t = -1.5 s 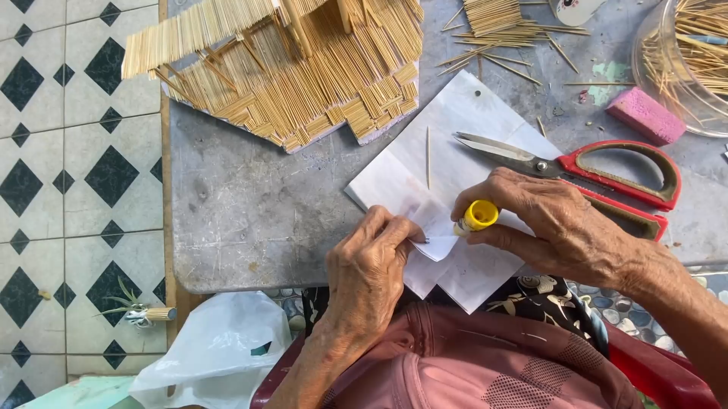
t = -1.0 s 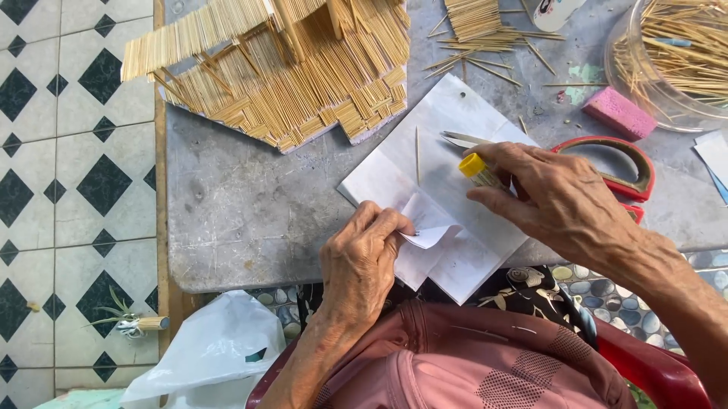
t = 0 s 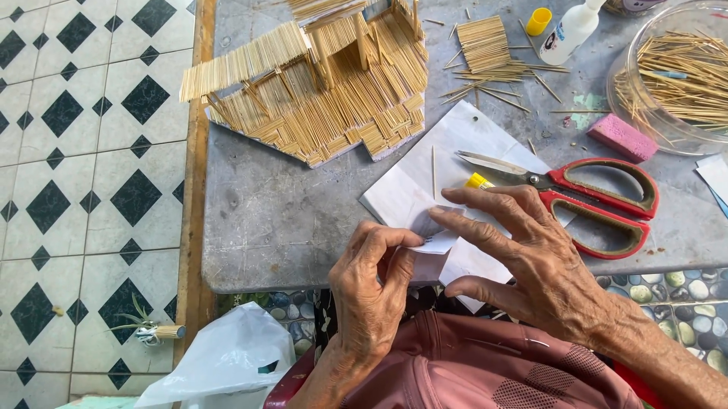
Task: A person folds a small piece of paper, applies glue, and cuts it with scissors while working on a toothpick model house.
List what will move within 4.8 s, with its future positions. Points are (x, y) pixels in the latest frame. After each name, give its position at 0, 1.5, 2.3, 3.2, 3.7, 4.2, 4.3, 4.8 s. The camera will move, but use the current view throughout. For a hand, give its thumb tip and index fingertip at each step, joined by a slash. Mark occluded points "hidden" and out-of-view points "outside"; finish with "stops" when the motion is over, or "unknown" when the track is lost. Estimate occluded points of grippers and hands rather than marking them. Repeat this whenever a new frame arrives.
small folded white paper: (430, 247) (423, 238) (424, 240) (434, 223) (423, 233) (421, 233) (426, 238) (429, 236)
left hand: (408, 240)/(415, 243) (409, 244)/(406, 225) (409, 244)/(407, 227) (410, 236)/(417, 235) (405, 236)/(414, 236) (403, 237)/(415, 236) (407, 241)/(420, 240) (413, 235)/(415, 234)
right hand: (451, 294)/(436, 212) (449, 282)/(438, 217) (449, 277)/(442, 219) unknown

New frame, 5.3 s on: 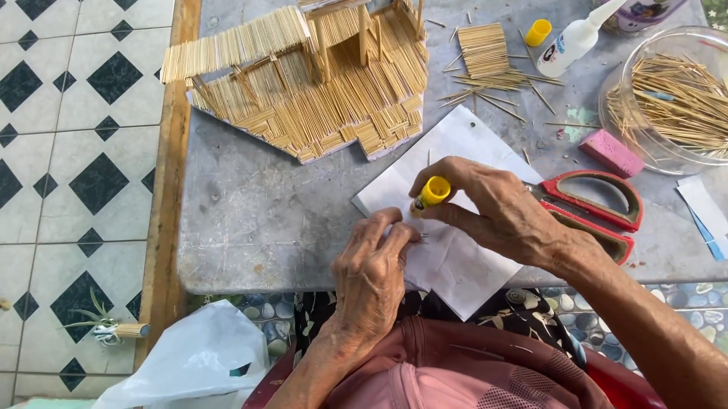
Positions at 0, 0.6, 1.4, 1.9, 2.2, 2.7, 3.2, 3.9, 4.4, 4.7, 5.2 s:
small folded white paper: (428, 245) (423, 249) (423, 246) (477, 259) (494, 309) (506, 376) (483, 327) (504, 347) (497, 342) (484, 334) (475, 322)
yellow and white glue stick: (429, 197) (419, 201) (476, 180) stops
left hand: (392, 234)/(411, 237) (387, 234)/(408, 241) (398, 236)/(408, 232) (430, 279)/(452, 269) (475, 325)/(454, 275) (507, 384)/(458, 356) (484, 340)/(457, 335) (499, 356)/(456, 348) (496, 349)/(459, 348) (478, 327)/(450, 323) (466, 316)/(431, 267)
right hand: (421, 211)/(420, 194) (412, 212)/(410, 197) (468, 202)/(479, 193) (456, 285)/(445, 218) (481, 305)/(486, 289) (504, 342)/(564, 354) (507, 337)/(515, 314) (561, 362)/(593, 347) (553, 338)/(563, 332) (542, 343)/(546, 349) (532, 338)/(523, 327)

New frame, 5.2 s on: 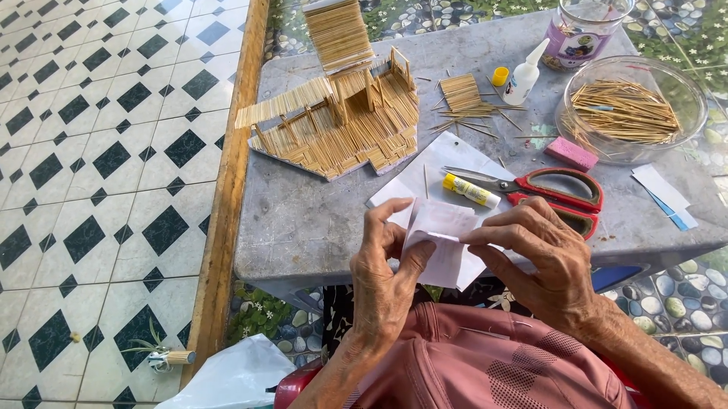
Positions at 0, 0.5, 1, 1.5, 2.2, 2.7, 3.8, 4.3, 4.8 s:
small folded white paper: (439, 240) (427, 234) (426, 232) (426, 233) (428, 231) (423, 235) (419, 222) stops
yellow and white glue stick: (471, 191) (471, 191) (461, 192) (422, 185) (417, 200) (431, 213) (449, 221) (454, 210) (460, 199)
left hand: (435, 240)/(408, 208) (421, 230)/(418, 228) (414, 230)/(412, 229) (412, 226)/(412, 221) (414, 225)/(417, 229) (407, 226)/(413, 229) (391, 227)/(411, 222) (389, 217)/(410, 218) (392, 216)/(412, 223)
right hand: (476, 243)/(468, 234) (456, 235)/(449, 230) (455, 196)/(461, 174) (422, 188)/(423, 170) (414, 192)/(409, 177) (427, 197)/(417, 186) (442, 204)/(433, 193) (429, 201)/(424, 186) (421, 192)/(418, 193)

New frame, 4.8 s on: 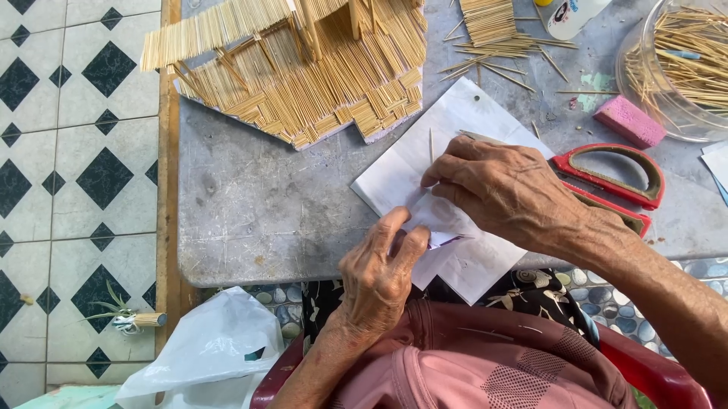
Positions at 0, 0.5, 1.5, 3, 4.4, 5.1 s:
small folded white paper: (435, 233) (429, 243) (465, 276) (465, 300) (488, 319) (507, 350)
left hand: (394, 224)/(422, 238) (414, 230)/(398, 190) (448, 284)/(446, 259) (457, 308)/(434, 300) (495, 323)/(476, 320) (490, 333)/(477, 326)
right hand: (435, 187)/(428, 184) (459, 198)/(442, 178) (487, 262)/(487, 271) (455, 344)/(461, 328) (537, 310)/(520, 310) (590, 370)/(537, 356)

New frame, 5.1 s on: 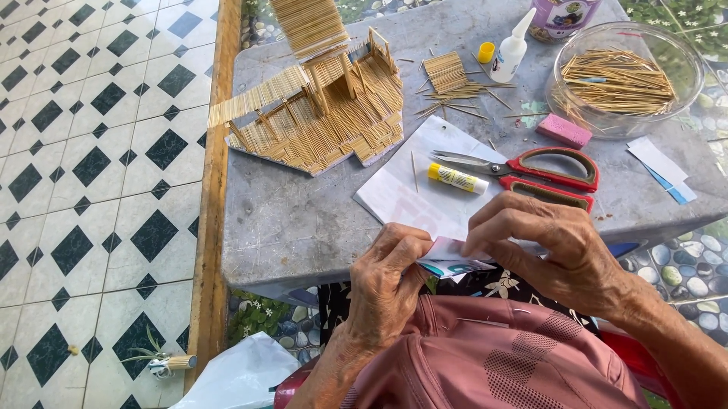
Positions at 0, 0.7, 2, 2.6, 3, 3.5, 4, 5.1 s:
small folded white paper: (448, 257) (429, 229) (423, 233) (424, 233) (423, 229) (424, 234) (423, 232) (416, 231)
yellow and white glue stick: (457, 180) (457, 180) (418, 191) (419, 191) (447, 164) (421, 195) (431, 202) (509, 94)
left hand: (440, 254)/(433, 253) (415, 221)/(414, 221) (408, 222)/(409, 228) (408, 224)/(407, 230) (407, 224)/(408, 229) (408, 225)/(409, 231) (408, 226)/(408, 231) (404, 224)/(390, 191)
right hand: (487, 244)/(464, 252) (454, 182)/(459, 169) (419, 194)/(415, 179) (418, 199)/(413, 181) (446, 177)/(442, 159) (424, 203)/(418, 182) (431, 210)/(424, 190) (413, 209)/(414, 187)

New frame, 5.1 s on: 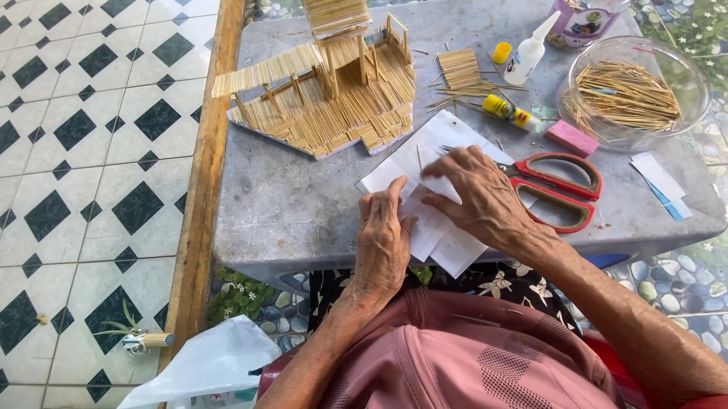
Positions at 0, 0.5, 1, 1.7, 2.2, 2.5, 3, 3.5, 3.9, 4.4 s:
small folded white paper: (425, 222) (417, 214) (423, 154) (468, 245) (465, 258) (460, 262) (446, 236) (459, 208) (491, 236) (509, 243)
left hand: (414, 214)/(405, 178) (379, 196)/(384, 188) (399, 161)/(396, 160) (450, 226)/(438, 226) (446, 229)/(428, 249) (436, 228)/(407, 262) (454, 229)/(426, 228) (469, 222)/(435, 236) (459, 237)/(451, 241) (465, 234)/(462, 236)
right hand: (424, 200)/(427, 178) (427, 240)/(423, 232) (454, 220)/(444, 202) (488, 211)/(492, 220) (485, 216)/(501, 227) (470, 260)/(451, 227) (451, 261)/(437, 237) (493, 220)/(490, 194) (480, 260)/(484, 223) (486, 279)/(494, 225)

